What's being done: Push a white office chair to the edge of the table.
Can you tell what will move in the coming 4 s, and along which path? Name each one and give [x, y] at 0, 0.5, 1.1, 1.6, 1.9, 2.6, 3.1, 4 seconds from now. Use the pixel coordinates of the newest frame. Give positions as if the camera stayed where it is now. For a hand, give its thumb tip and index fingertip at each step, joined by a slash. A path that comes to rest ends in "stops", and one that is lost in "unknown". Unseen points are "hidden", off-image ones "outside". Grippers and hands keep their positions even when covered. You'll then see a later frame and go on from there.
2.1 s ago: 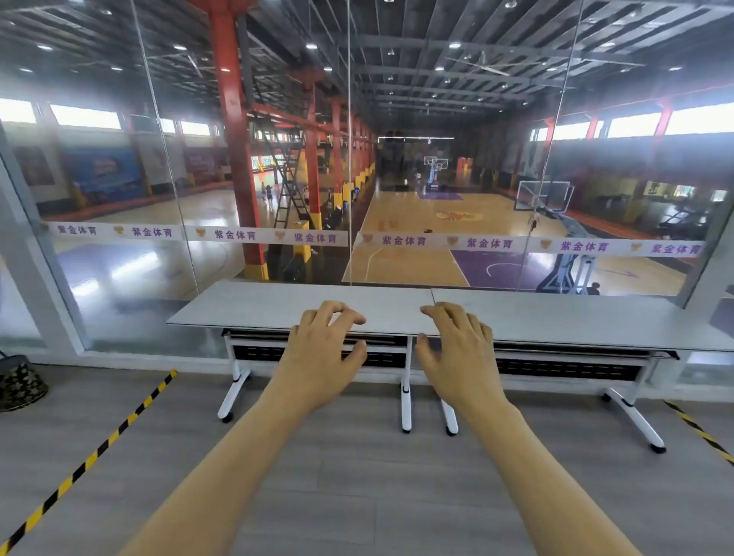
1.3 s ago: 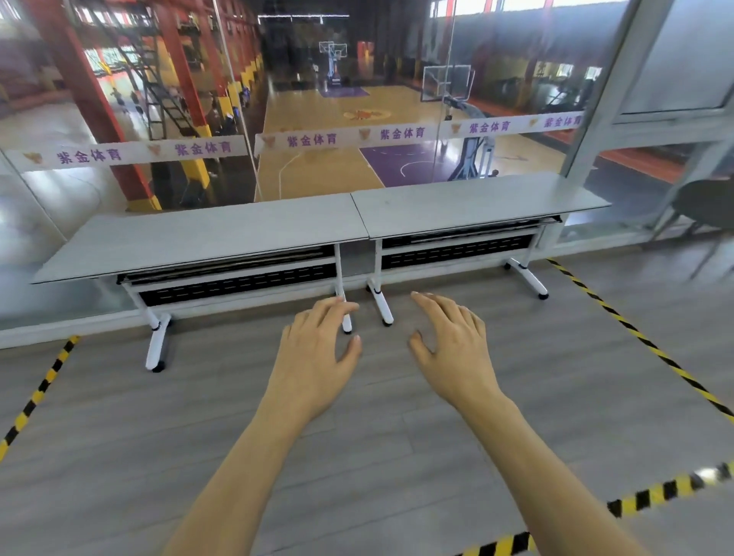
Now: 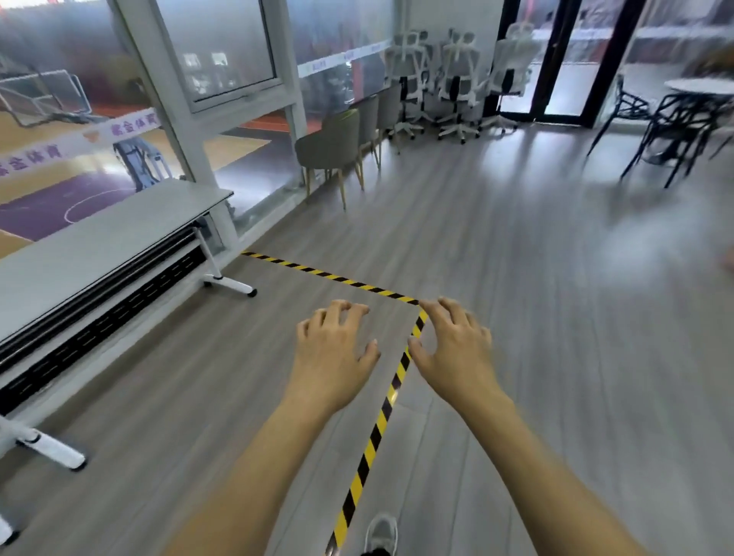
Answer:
left hand: [378, 329]/[370, 299] [459, 215]/[457, 202] [490, 148]/[487, 140] [469, 113]/[466, 108] [464, 99]/[462, 94] [451, 74]/[450, 73] [449, 63]/[449, 61] [457, 50]/[457, 50]
right hand: [413, 331]/[426, 293] [476, 226]/[493, 202] [504, 153]/[512, 139] [478, 119]/[483, 110] [472, 106]/[477, 98] [458, 79]/[460, 75] [456, 67]/[458, 65] [464, 51]/[466, 50]

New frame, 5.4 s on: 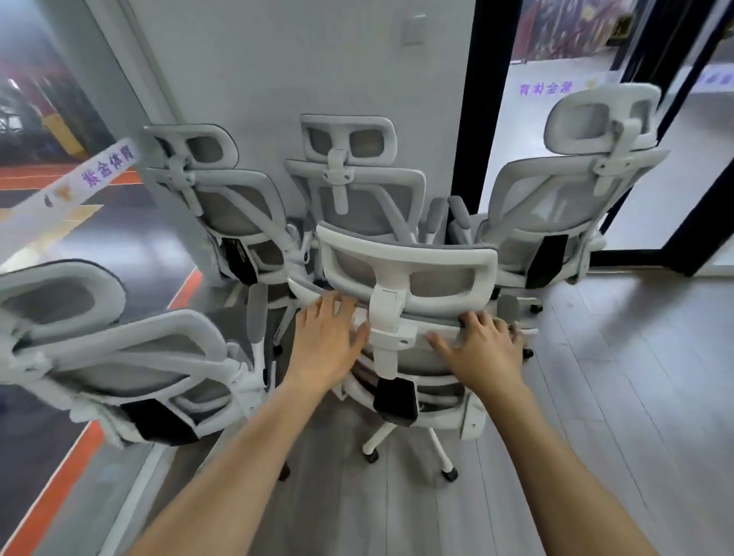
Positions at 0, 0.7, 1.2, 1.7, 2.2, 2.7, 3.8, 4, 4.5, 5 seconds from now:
white mesh office chair with headrest: [396, 350] [417, 391] [485, 506] outside outside hidden hidden hidden hidden hidden
left hand: [363, 323]/[350, 304] [332, 335]/[333, 318] [401, 440]/[412, 411] outside unknown
right hand: [429, 330]/[462, 323] [403, 391]/[452, 399] outside unknown

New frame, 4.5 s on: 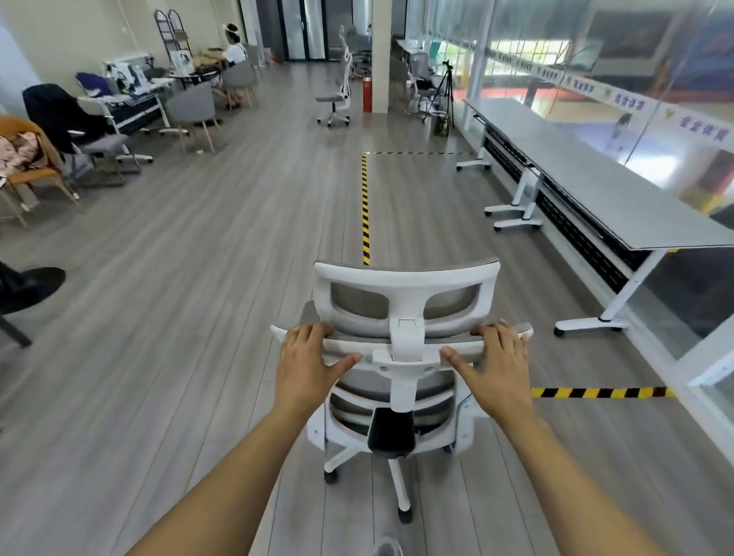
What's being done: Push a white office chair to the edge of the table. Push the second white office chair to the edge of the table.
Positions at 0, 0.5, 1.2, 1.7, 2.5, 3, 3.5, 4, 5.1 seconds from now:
white mesh office chair with headrest: [399, 381] [367, 219] [348, 133] [356, 109] [374, 82] [393, 74] [406, 68] [416, 65] [414, 55]
left hand: [358, 357]/[331, 337] [342, 210]/[328, 202] [337, 133]/[330, 129] [346, 108]/[341, 104] [368, 84]/[365, 81] [386, 75]/[384, 73] [402, 69]/[399, 69] [411, 67]/[407, 67] [417, 62]/[419, 60]
right hand: [448, 351]/[473, 338] [392, 206]/[409, 206] [367, 134]/[381, 135] [370, 109]/[382, 111] [386, 84]/[395, 87] [403, 77]/[410, 79] [418, 71]/[424, 72] [427, 68]/[432, 69] [428, 64]/[430, 64]

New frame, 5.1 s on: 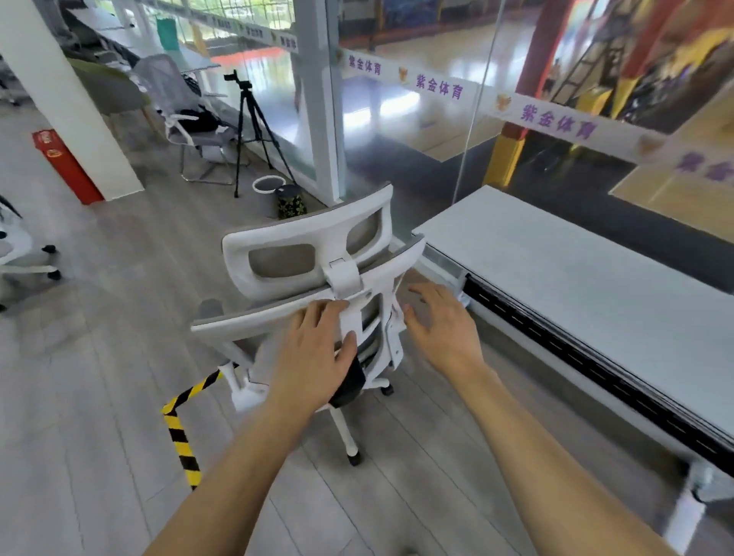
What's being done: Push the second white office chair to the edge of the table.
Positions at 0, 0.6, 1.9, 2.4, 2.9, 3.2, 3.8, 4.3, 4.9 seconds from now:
white mesh office chair with headrest: [327, 327] [315, 374] hidden hidden hidden hidden hidden hidden hidden
left hand: [351, 334]/[347, 309] outside/[610, 532] unknown
right hand: [410, 308]/[412, 293] outside/[682, 540] unknown

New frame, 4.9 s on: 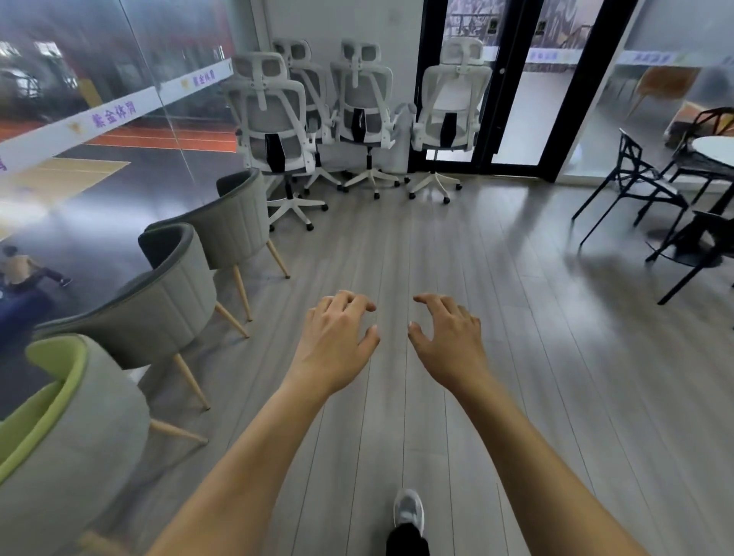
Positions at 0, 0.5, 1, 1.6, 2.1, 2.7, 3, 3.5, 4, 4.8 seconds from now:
white mesh office chair with headrest: [274, 135] [274, 135] [274, 135] [274, 135] [274, 135] [271, 133] [277, 135] [320, 138] [377, 146] [427, 166]
left hand: [376, 324]/[374, 305] [357, 182]/[354, 176] [316, 118]/[314, 115] [299, 86]/[298, 85] [278, 70]/[276, 68] [256, 80]/[248, 80] [263, 80]/[256, 82] [306, 80]/[299, 80] [355, 83]/[356, 84] [407, 98]/[421, 96]
right hand: [411, 322]/[419, 296] [379, 184]/[381, 174] [330, 127]/[331, 120] [315, 90]/[315, 86] [297, 72]/[298, 68] [276, 79]/[283, 83] [283, 80]/[292, 84] [324, 87]/[334, 89] [371, 98]/[384, 101] [408, 112]/[412, 120]

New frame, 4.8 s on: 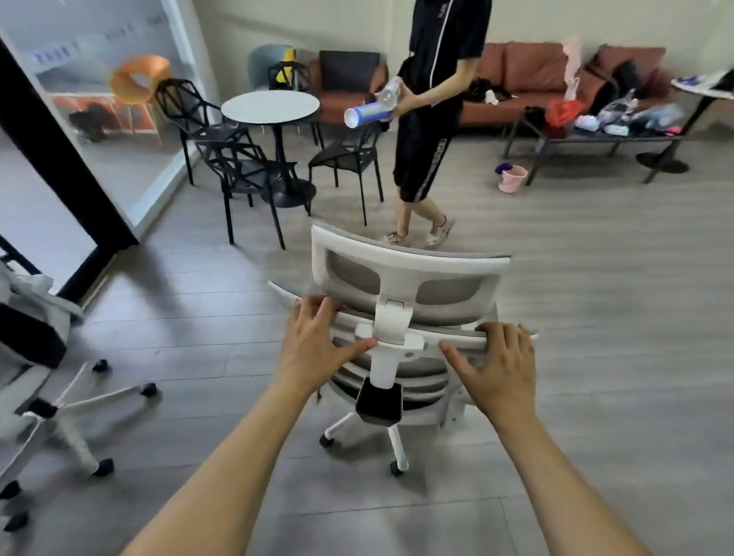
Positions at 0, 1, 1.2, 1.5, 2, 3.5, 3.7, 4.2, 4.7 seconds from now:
white mesh office chair with headrest: [389, 358] [553, 289] [577, 275] [612, 256] [686, 238] outside outside outside outside
left hand: [375, 341]/[342, 308] [574, 227]/[554, 209] [600, 211]/[583, 193] [637, 184]/[626, 171] [719, 163]/[714, 153] outside outside outside outside
right hand: [446, 344]/[482, 334] [612, 254]/[648, 271] [638, 234]/[675, 251] [667, 213]/[703, 228] outside outside outside outside outside

